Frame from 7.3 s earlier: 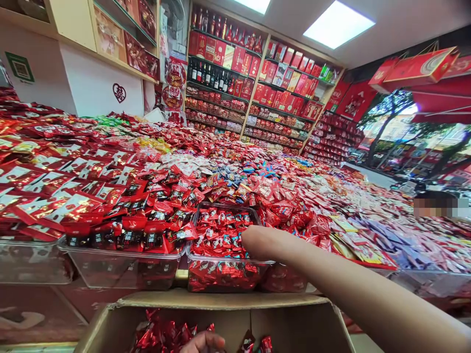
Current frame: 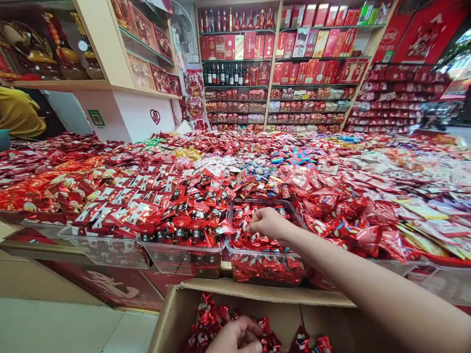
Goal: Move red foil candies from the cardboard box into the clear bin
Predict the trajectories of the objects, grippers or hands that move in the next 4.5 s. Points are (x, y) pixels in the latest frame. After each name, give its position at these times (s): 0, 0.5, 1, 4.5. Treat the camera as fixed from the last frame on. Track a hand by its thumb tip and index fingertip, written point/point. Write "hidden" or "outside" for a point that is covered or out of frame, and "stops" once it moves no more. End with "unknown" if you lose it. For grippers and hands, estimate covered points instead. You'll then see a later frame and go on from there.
red foil candy: (249, 232) (249, 229) (246, 243) hidden
right hand: (249, 230)/(254, 230) (249, 227)/(252, 229) (250, 247)/(248, 246) (269, 349)/(264, 338)

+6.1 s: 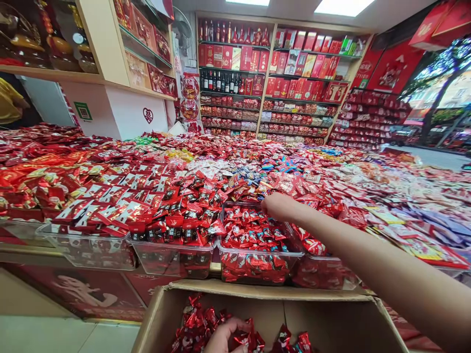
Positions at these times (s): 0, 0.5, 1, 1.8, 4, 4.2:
red foil candy: hidden hidden (250, 343) (261, 298) (237, 227) (240, 234)
right hand: (272, 209)/(267, 212) (272, 219)/(269, 221) (270, 218)/(266, 221) (283, 308)/(274, 300) (242, 229)/(240, 231) (247, 243)/(242, 243)

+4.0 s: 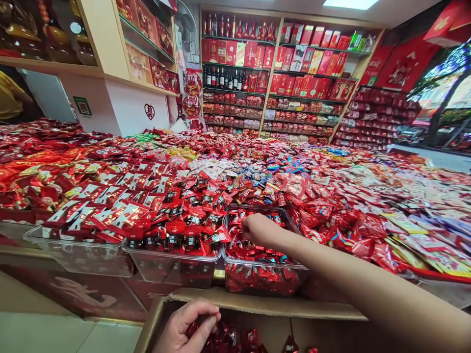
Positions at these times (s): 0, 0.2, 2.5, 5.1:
left hand: (214, 322)/(218, 318) (214, 324)/(219, 320) outside unknown
right hand: (248, 236)/(246, 238) (254, 252)/(249, 251) unknown

